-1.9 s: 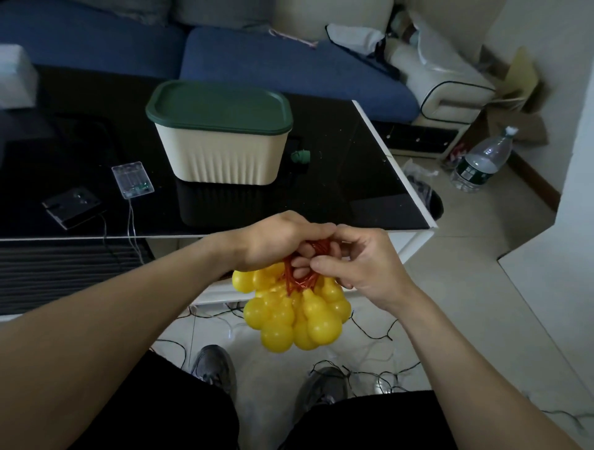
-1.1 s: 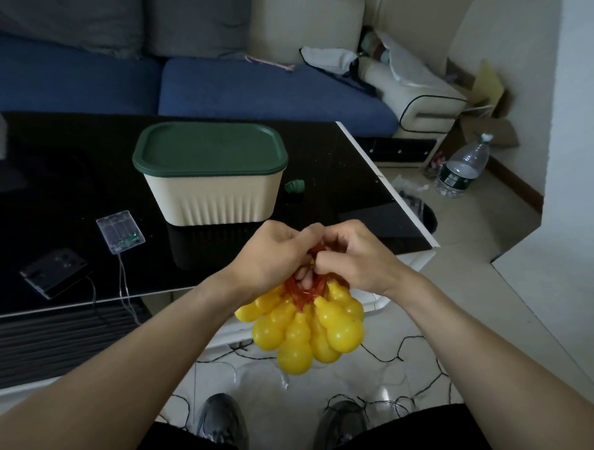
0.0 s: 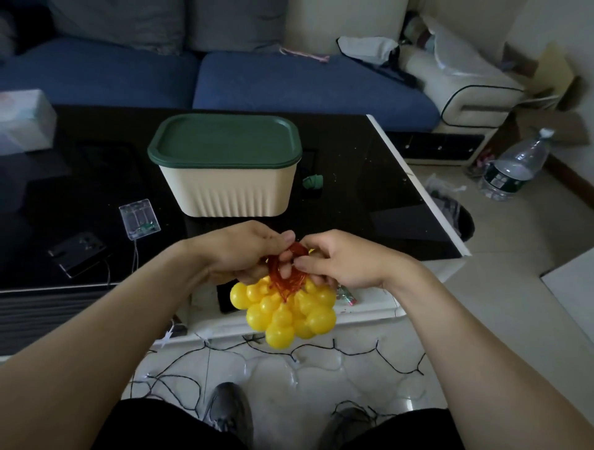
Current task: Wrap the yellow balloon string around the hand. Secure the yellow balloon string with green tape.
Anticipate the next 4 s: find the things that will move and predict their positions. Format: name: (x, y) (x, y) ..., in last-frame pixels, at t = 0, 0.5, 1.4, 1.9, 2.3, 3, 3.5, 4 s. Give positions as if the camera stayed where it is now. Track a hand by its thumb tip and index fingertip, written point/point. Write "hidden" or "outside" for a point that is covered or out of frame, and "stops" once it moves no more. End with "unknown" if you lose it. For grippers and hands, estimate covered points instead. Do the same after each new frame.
yellow balloon string with red wire: (284, 300) (272, 299) (290, 288) (289, 292) (282, 291) (287, 305) (288, 335) (293, 315)
green tape strip: hidden hidden hidden (299, 250) (290, 250) (299, 257) (307, 258) (318, 259)
small bundle of green tape: (313, 182) (311, 181) (309, 225) (325, 242) (326, 195) (318, 209) stops
left hand: (297, 233)/(285, 264) (281, 236)/(267, 254) (291, 208)/(282, 247) (299, 231)/(285, 259) (290, 231)/(281, 261) (299, 237)/(291, 269) (316, 260)/(310, 303) (305, 249)/(297, 276)
right hand: (293, 262)/(292, 267) (320, 190)/(315, 173) (307, 220)/(302, 212) (317, 247)/(312, 234) (324, 194)/(327, 181) (304, 244)/(301, 236) (304, 280)/(304, 256) (312, 261)/(317, 247)

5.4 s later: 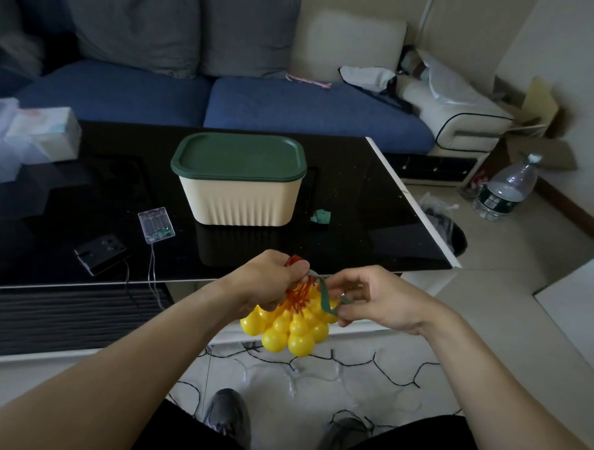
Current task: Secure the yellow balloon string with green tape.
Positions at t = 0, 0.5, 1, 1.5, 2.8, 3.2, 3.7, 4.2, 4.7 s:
yellow balloon string with red wire: (291, 314) (297, 315) (292, 317) (297, 313) (313, 313) (309, 319) (294, 321) (299, 317) (300, 316)
green tape strip: (326, 295) (333, 274) (335, 285) (330, 275) (340, 269) (330, 273) (340, 284) (331, 280) (323, 276)
left hand: (306, 262)/(299, 280) (314, 263)/(304, 283) (316, 270)/(304, 287) (308, 263)/(307, 280) (309, 285)/(332, 291) (323, 284)/(329, 282) (325, 283)/(320, 287) (324, 289)/(322, 290) (318, 278)/(318, 282)
right hand: (335, 315)/(320, 292) (335, 276)/(322, 281) (316, 273)/(321, 290) (312, 273)/(316, 284) (325, 279)/(324, 286) (327, 283)/(315, 286) (317, 269)/(316, 282) (310, 276)/(310, 292) (316, 272)/(316, 282)

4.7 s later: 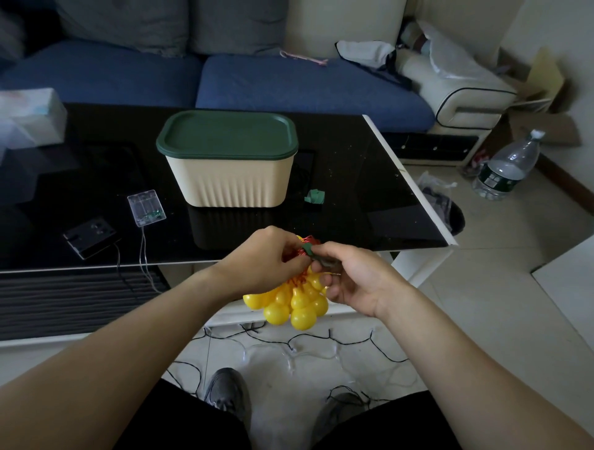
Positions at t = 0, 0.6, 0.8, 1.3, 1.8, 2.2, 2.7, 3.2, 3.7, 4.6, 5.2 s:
yellow balloon string with red wire: (291, 294) (292, 299) (294, 297) (279, 297) (284, 295) (283, 293) (278, 288) (284, 289) (283, 296) (289, 318) (301, 311)
green tape strip: (315, 254) (323, 259) (323, 259) (315, 255) (309, 252) (304, 247) (306, 250) (307, 256) (291, 258) (304, 244) (319, 259)
left hand: (310, 256)/(310, 260) (310, 250)/(305, 261) (310, 249)/(302, 265) (298, 247)/(292, 264) (300, 252)/(293, 260) (307, 251)/(295, 264) (295, 237)/(281, 254) (289, 237)/(284, 251) (295, 243)/(284, 262) (300, 270)/(288, 289) (315, 269)/(313, 279)
right hand: (307, 250)/(307, 261) (310, 232)/(306, 262) (308, 242)/(308, 259) (304, 239)/(298, 257) (301, 248)/(301, 262) (305, 250)/(301, 263) (324, 256)/(308, 245) (306, 280)/(299, 255) (294, 263)/(295, 271) (302, 231)/(306, 236) (311, 257)/(310, 262)

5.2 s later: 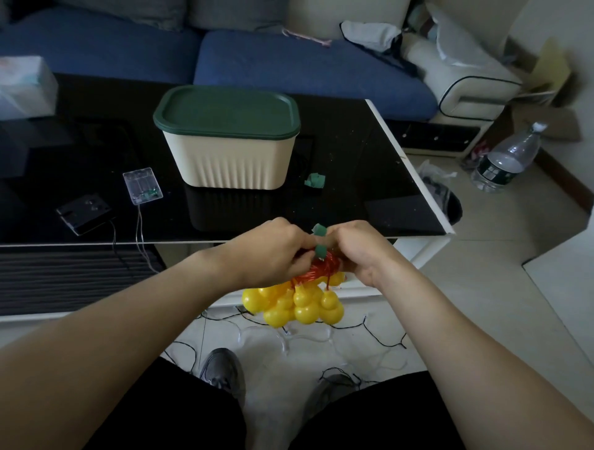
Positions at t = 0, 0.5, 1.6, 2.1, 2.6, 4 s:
yellow balloon string with red wire: (299, 292) (304, 283) (292, 281) (288, 281) (284, 281) (282, 276)
green tape strip: (319, 241) (327, 239) (299, 237) (301, 238) (303, 222) (302, 232)
left hand: (315, 251)/(313, 262) (323, 237)/(327, 234) (294, 232)/(288, 252) (293, 231)/(285, 252) (295, 236)/(286, 253) (295, 232)/(291, 245)
right hand: (310, 240)/(310, 245) (330, 248)/(325, 241) (304, 235)/(298, 225) (307, 225)/(300, 221) (302, 223)/(301, 231) (293, 236)/(293, 228)

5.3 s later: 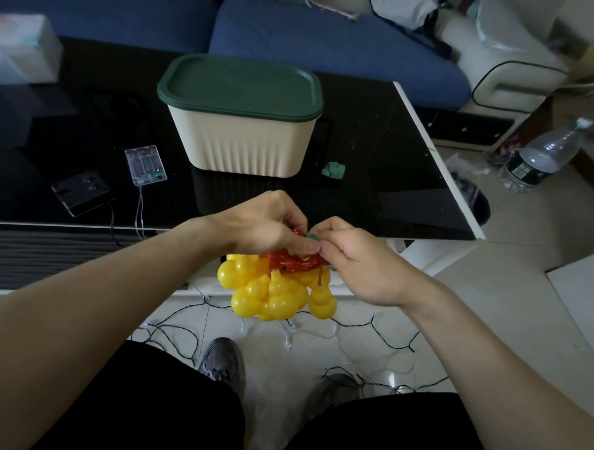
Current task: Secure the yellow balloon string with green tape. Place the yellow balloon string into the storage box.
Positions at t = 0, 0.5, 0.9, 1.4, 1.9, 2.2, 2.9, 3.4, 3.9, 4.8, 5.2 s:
yellow balloon string with red wire: (279, 281) (285, 289) (305, 298) (316, 274) (328, 283) (333, 279) (334, 284) (392, 299) (382, 184) (364, 80) (382, 103)
green tape strip: (313, 238) (314, 238) (315, 238) (316, 237) (326, 236) (333, 235) (373, 244) (399, 250) (418, 122) (397, 5) (401, 39)
left hand: (320, 244)/(297, 253) (335, 235)/(303, 259) (323, 244)/(309, 270) (316, 228)/(312, 251) (335, 227)/(321, 265) (338, 223)/(335, 250) (361, 246)/(348, 263) (363, 242)/(353, 245) (199, 64)/(153, 39) (171, 53)/(167, 79) (156, 35)/(144, 55)
right hand: (314, 239)/(302, 252) (310, 253)/(311, 256) (309, 260)/(320, 249) (319, 238)/(322, 226) (326, 242)/(325, 229) (338, 230)/(330, 212) (339, 267)/(339, 233) (389, 262)/(390, 245) (410, 123)/(427, 109) (386, 12)/outside (394, 48)/(393, 27)

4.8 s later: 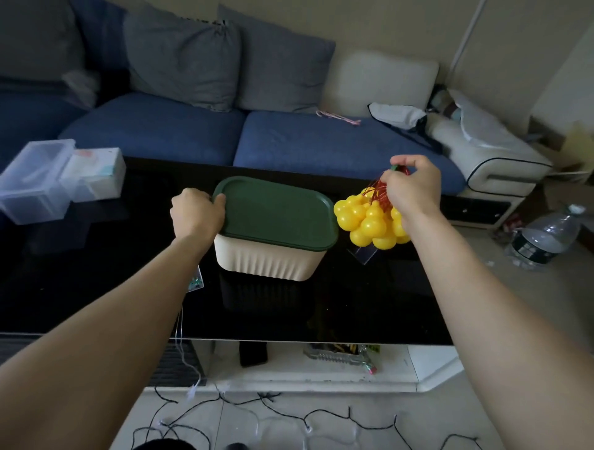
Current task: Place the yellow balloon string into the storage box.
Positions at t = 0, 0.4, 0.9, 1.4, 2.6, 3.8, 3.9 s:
yellow balloon string with red wire: (372, 216) (388, 233) (410, 196) (321, 173) hidden hidden hidden
green tape strip: (394, 169) (400, 189) (436, 147) (331, 117) hidden hidden hidden
green box lid: (275, 212) (273, 209) (265, 137) (240, 132) (255, 209) (221, 193) (217, 192)
cream ribbed storage box: (270, 252) (270, 252) (270, 252) (270, 252) (266, 247) (220, 231) (216, 229)
left hand: (220, 195)/(215, 213) (211, 185)/(200, 196) (216, 188)/(225, 182) (196, 187)/(204, 174) (200, 205)/(186, 209) (165, 190)/(164, 189) (161, 192)/(161, 193)
right hand: (386, 173)/(392, 157) (394, 194)/(392, 182) (437, 145)/(437, 137) (330, 123)/(329, 112) (333, 214)/(315, 226) (314, 221)/(312, 217) (313, 218)/(312, 210)

